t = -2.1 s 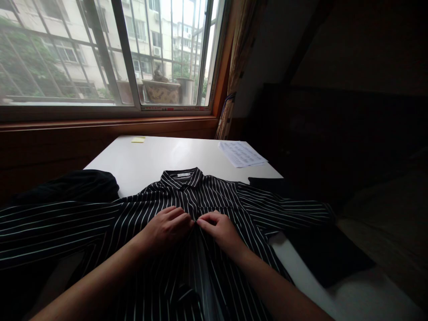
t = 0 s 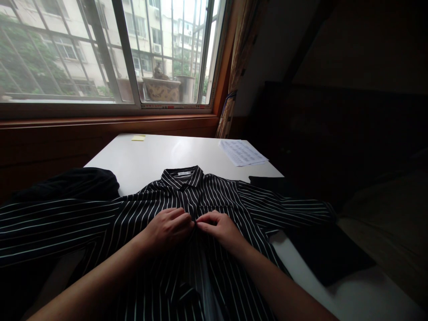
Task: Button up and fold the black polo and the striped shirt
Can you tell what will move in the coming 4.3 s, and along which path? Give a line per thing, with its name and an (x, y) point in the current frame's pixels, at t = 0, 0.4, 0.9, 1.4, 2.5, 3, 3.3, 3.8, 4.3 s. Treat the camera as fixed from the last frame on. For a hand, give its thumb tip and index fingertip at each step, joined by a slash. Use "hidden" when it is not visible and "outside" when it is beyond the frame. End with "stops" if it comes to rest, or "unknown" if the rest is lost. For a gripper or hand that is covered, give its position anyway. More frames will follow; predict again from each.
left hand: (191, 228)/(191, 228) (191, 228)/(197, 221) (190, 228)/(192, 226) (190, 229)/(190, 228) (190, 229)/(186, 231) (191, 227)/(190, 225) (190, 226)/(193, 220) (190, 225)/(189, 224) (189, 224)/(188, 224)

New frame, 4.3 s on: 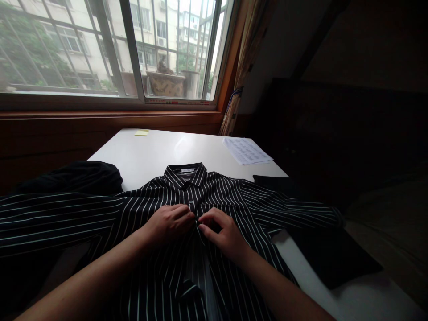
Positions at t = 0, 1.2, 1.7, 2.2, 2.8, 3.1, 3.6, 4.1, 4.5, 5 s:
left hand: (192, 221)/(191, 221) (192, 221)/(190, 221) (191, 222)/(193, 220) (193, 225)/(192, 223) (192, 229)/(197, 227) (192, 230)/(197, 226) (191, 227)/(195, 224) (190, 226)/(194, 225) (193, 227)/(196, 224) (195, 226)/(198, 220)
right hand: (201, 226)/(200, 224) (199, 233)/(204, 235) (204, 219)/(203, 223) (201, 222)/(200, 224) stops

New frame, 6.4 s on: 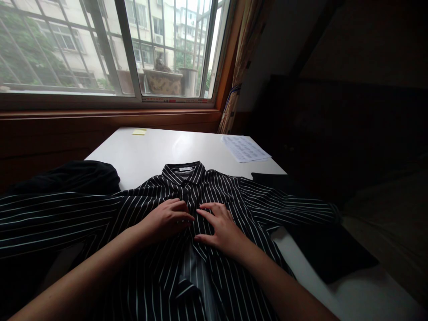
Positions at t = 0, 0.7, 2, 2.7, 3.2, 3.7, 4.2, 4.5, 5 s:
left hand: (190, 224)/(195, 222) (189, 221)/(192, 219) (182, 232)/(193, 227) (178, 228)/(192, 228) (180, 233)/(192, 234) (183, 235)/(194, 234) (183, 230)/(188, 233) (181, 232)/(189, 234) (181, 232)/(195, 228)
right hand: (197, 241)/(196, 211) (196, 239)/(197, 211) (198, 252)/(196, 211) stops

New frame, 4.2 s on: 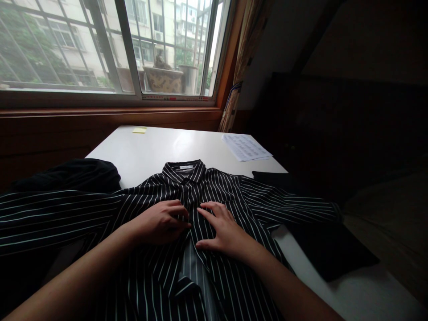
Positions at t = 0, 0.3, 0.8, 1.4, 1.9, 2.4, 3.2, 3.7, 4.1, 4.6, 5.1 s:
black shirt with white stripes: (193, 232) (193, 232) (193, 231) (194, 231) (193, 231) (193, 231) (193, 231) (193, 230) (194, 227) (192, 217) (192, 215)
left hand: (184, 228)/(188, 231) (182, 230)/(190, 232) (182, 230)/(196, 226) (185, 225)/(199, 213) (185, 216)/(193, 199) (185, 214)/(191, 197) (185, 213)/(191, 197) (184, 213)/(191, 199) (183, 206)/(187, 190) (181, 190)/(184, 179) (179, 183)/(181, 173)

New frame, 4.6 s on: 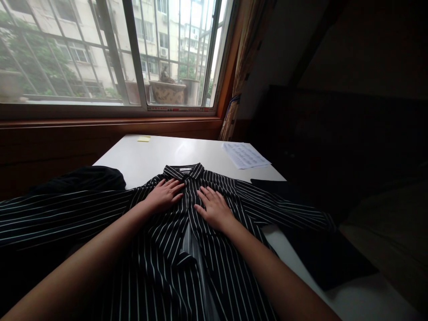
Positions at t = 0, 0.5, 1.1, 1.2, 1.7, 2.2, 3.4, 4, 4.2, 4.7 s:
left hand: (183, 195)/(185, 185) (180, 189)/(182, 179) (180, 229)/(182, 229) (179, 232)/(182, 228) (182, 231)/(185, 229) (180, 231)/(183, 229) (181, 233)/(187, 229) stops
right hand: (196, 206)/(198, 191) (198, 199)/(199, 188) (206, 196)/(205, 198) (206, 196)/(205, 199) (204, 202)/(204, 206) (201, 205)/(203, 209) (198, 225)/(197, 225) (193, 226)/(191, 227) stops

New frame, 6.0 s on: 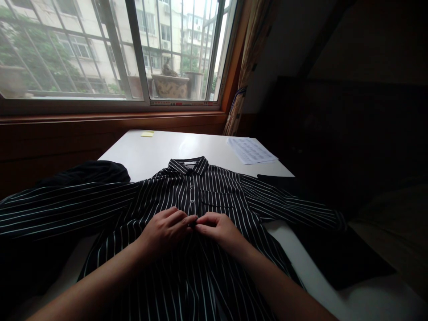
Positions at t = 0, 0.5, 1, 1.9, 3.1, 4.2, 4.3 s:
left hand: (189, 228)/(197, 218) (190, 229)/(197, 217) (190, 229)/(195, 223) (190, 229)/(192, 227) stops

